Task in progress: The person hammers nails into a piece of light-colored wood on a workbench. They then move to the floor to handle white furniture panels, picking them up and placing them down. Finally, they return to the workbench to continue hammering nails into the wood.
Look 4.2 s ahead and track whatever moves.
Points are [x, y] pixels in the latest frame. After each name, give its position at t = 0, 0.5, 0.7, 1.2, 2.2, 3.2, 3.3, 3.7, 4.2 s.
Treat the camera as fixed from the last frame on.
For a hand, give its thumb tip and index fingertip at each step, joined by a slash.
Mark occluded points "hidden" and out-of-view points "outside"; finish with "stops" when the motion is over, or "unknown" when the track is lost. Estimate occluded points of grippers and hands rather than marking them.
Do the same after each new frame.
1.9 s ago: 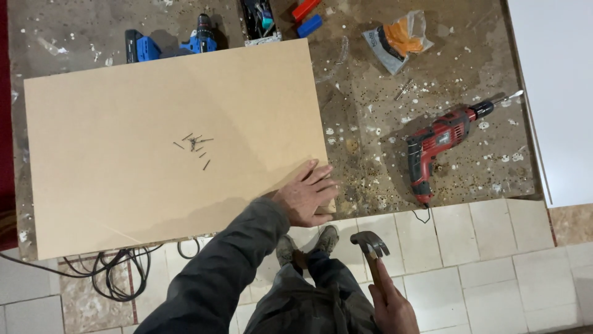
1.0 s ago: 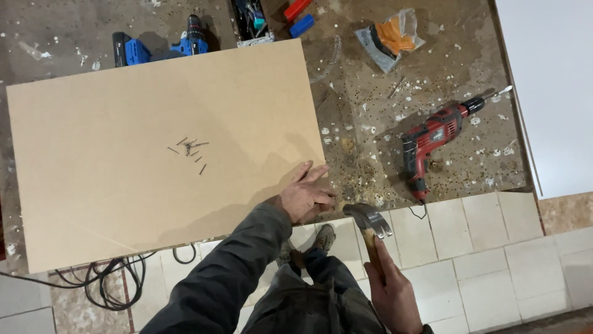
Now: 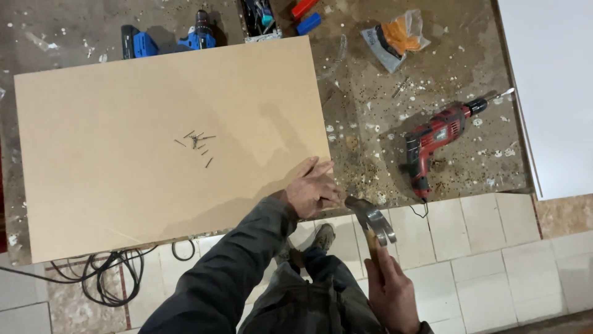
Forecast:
claw hammer with wooden handle: [374, 235] [376, 245] [370, 240] [371, 235] [364, 241] [355, 230] [363, 229] [358, 229] [353, 229]
left hand: [331, 206]/[335, 203] [328, 213]/[339, 187] [330, 213]/[340, 189] [330, 215]/[340, 191] [332, 215]/[339, 193] [331, 217]/[339, 188] [332, 217]/[339, 185] [328, 218]/[341, 183] [221, 174]/[208, 166]
right hand: [368, 265]/[376, 242] [370, 273]/[382, 248] [364, 267]/[375, 241] [362, 263]/[370, 235] [357, 260]/[368, 234] [355, 255]/[361, 234] [354, 253]/[360, 230] [354, 257]/[360, 230] [348, 255]/[356, 224]

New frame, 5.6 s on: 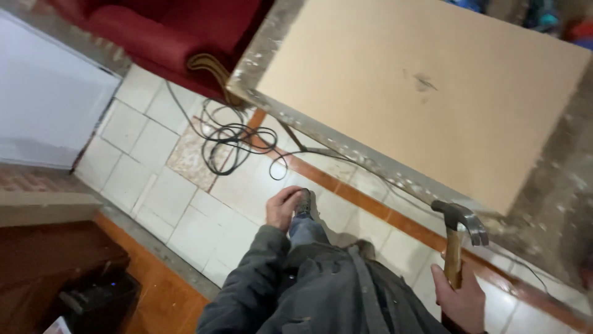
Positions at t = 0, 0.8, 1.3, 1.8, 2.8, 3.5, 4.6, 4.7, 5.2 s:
claw hammer with wooden handle: [455, 239] [319, 175] [274, 117] [259, 97] [262, 95] [283, 113] [257, 100] stops
small metal nail: hidden [255, 84] [253, 82] [254, 83] [256, 83] [255, 88] [260, 94] [261, 94] [255, 89]
left hand: [296, 194]/[298, 189] [249, 88]/[250, 84] [251, 87]/[251, 84] [251, 88]/[253, 84] [252, 89]/[254, 85] [250, 95]/[255, 79] [258, 97]/[258, 92] [258, 99]/[259, 93] [249, 95]/[248, 87]
right hand: [435, 266]/[446, 259] [307, 205]/[319, 211] [270, 155]/[286, 137] [259, 138]/[269, 113] [261, 137]/[269, 113] [277, 152]/[294, 131] [260, 137]/[267, 112] stops

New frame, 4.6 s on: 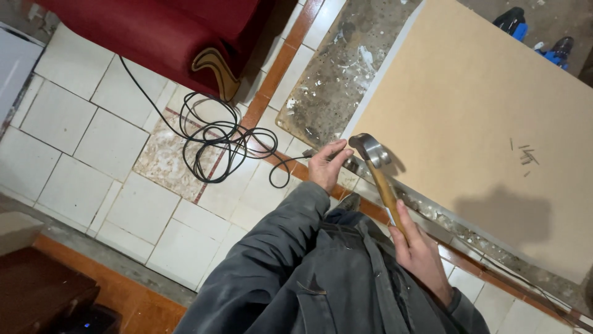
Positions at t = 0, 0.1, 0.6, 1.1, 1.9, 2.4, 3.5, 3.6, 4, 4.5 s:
claw hammer with wooden handle: [379, 176] [379, 172] [384, 173] [389, 175] [392, 183] [379, 172] [416, 243] [413, 252] [438, 268] outside
left hand: [348, 152]/[344, 142] [347, 153]/[344, 142] [342, 153]/[343, 143] [343, 152]/[344, 141] [343, 153]/[342, 143] [360, 161]/[345, 139] [358, 156]/[358, 131] [362, 156]/[370, 144] [444, 200]/[451, 201] [564, 268]/[566, 266]
right hand: [392, 230]/[401, 199] [391, 227]/[401, 195] [395, 230]/[406, 198] [401, 234]/[413, 204] [393, 239]/[406, 212] [388, 221]/[396, 191] [414, 264]/[428, 259] [413, 277]/[422, 269] [446, 301]/[458, 291] outside

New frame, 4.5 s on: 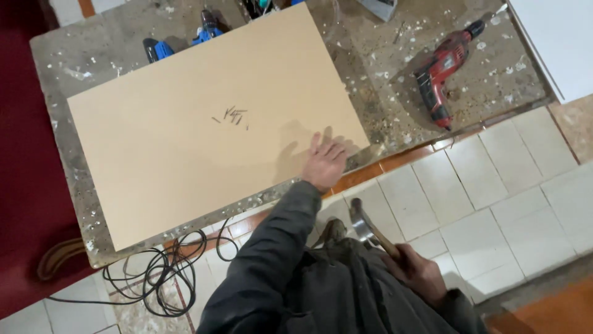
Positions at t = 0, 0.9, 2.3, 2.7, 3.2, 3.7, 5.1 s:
claw hammer with wooden handle: [372, 232] [397, 202] [371, 215] [388, 229] [394, 219] [362, 178] [349, 173]
small metal nail: hidden hidden [293, 175] [311, 161] [322, 159] [322, 161] [318, 165]
left hand: [343, 158]/[344, 154] [303, 132]/[299, 121] [293, 176]/[291, 174] [315, 162]/[312, 159] [317, 164]/[318, 161] stops
right hand: [386, 260]/[394, 248] [393, 231]/[405, 222] [384, 239]/[390, 226] [410, 250]/[413, 236] [412, 246]/[414, 232] [381, 209]/[376, 179] [367, 203]/[360, 178]

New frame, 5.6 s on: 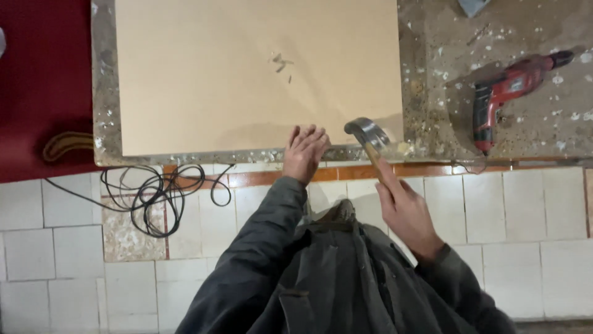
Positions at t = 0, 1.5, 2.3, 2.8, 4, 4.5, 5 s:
claw hammer with wooden handle: [375, 154] [369, 147] [368, 145] [364, 150] [358, 153] [313, 159] [306, 157]
small metal nail: hidden hidden hidden [276, 148] [296, 141] [292, 141] [290, 141]
left hand: [323, 147]/[325, 138] [276, 76]/[281, 70] [283, 40]/[284, 37] [274, 152]/[275, 142] [290, 145]/[291, 141] stops
right hand: [378, 188]/[384, 156] [372, 183]/[378, 153] [368, 182]/[376, 152] [364, 183]/[371, 153] [361, 185]/[366, 156] [321, 193]/[323, 166] [315, 191]/[314, 162]

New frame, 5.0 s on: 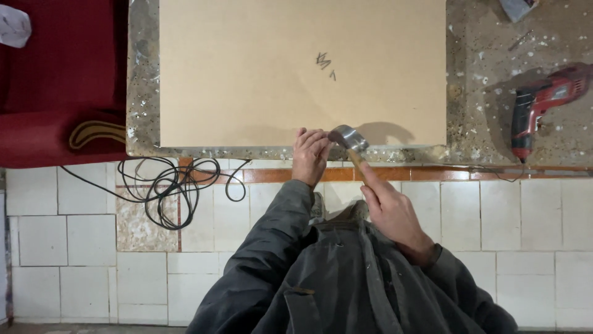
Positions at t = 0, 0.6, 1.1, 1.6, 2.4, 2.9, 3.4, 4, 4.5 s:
claw hammer with wooden handle: [356, 156] [358, 159] [360, 159] [369, 169] [349, 160] [373, 146] [379, 144] [368, 153] [330, 204]
small metal nail: hidden hidden hidden hidden hidden hidden [310, 77] [285, 142] [277, 144]
left hand: [330, 144]/[328, 140] [329, 143]/[329, 140] [312, 146]/[313, 137] [308, 149]/[313, 139] [311, 144]/[310, 137] [319, 79]/[318, 75] [307, 85]/[307, 79] [282, 149]/[281, 142] [272, 147]/[275, 144]
right hand: [362, 191]/[365, 161] [363, 192]/[366, 164] [364, 190]/[369, 163] [372, 199]/[371, 174] [356, 194]/[356, 164] [380, 180]/[384, 149] [392, 176]/[390, 144] [372, 186]/[376, 158] [330, 236]/[338, 211]

